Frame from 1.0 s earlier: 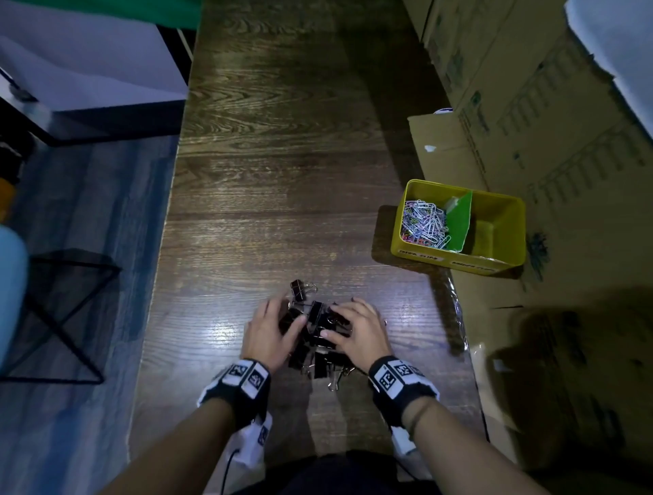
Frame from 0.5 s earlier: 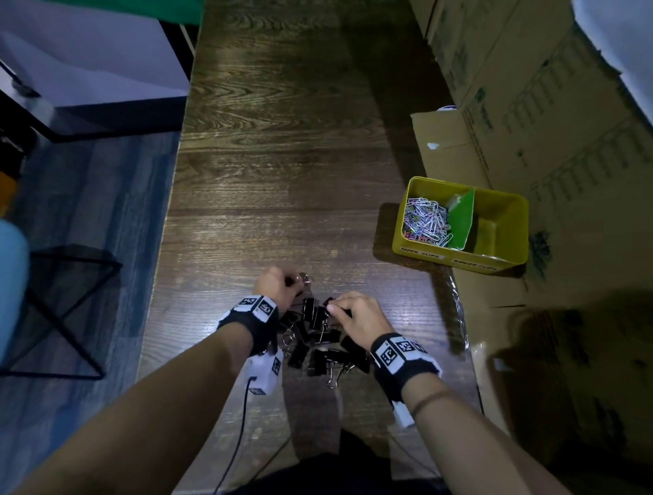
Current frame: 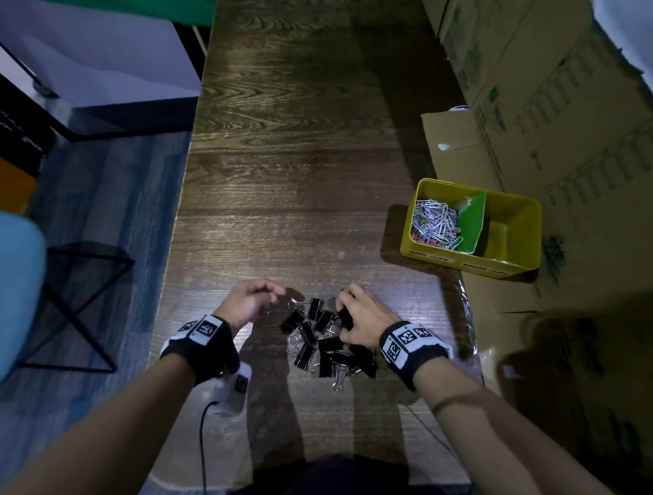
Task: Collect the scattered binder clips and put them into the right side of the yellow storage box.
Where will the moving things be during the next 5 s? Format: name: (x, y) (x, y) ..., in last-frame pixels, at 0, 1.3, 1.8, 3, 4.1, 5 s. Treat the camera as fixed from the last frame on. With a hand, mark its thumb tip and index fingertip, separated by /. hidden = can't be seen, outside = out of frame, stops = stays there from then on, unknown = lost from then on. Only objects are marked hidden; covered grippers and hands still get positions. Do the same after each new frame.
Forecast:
yellow storage box: (471, 229) (471, 229) (471, 229) (345, 234) stops
black binder clip: hidden (270, 295) (452, 212) hidden hidden hidden
black binder clip: (346, 318) (418, 284) (531, 227) hidden hidden hidden
bunch of black binder clips: hidden hidden hidden hidden (274, 301) (301, 336)
bunch of black binder clips: hidden hidden hidden hidden (381, 324) (399, 336)
left hand: (266, 303)/(284, 294) (276, 300)/(275, 289) (471, 191)/(474, 196) (286, 308)/(304, 288) (273, 291)/(288, 291) (311, 348)/(310, 341)
right hand: (341, 331)/(338, 310) (419, 278)/(421, 270) (538, 203)/(527, 208) (397, 253)/(405, 226) (374, 326)/(378, 315) (367, 346)/(381, 338)

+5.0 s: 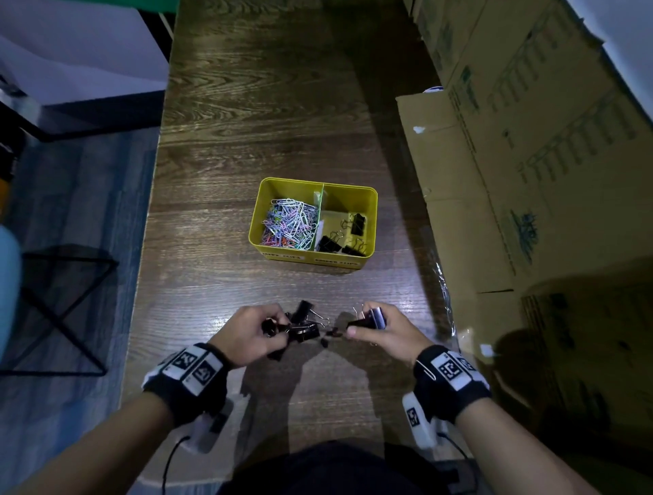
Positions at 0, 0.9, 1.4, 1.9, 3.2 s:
bunch of black binder clips: (276, 328) (271, 257) hidden hidden hidden
bunch of black binder clips: (367, 322) (382, 275) (344, 232) stops
small bunch of black binder clips: hidden (281, 334) (281, 334) (281, 334) (258, 334)
small bunch of black binder clips: hidden (306, 321) (306, 321) (306, 321) (328, 314)
left hand: (285, 338)/(286, 331) (278, 240)/(284, 239) (344, 186)/(346, 189) (302, 222)/(301, 228) (267, 321)/(270, 309)
right hand: (342, 333)/(357, 325) (364, 287)/(365, 281) (349, 206)/(366, 218) (328, 213)/(332, 204) (314, 303)/(315, 305)

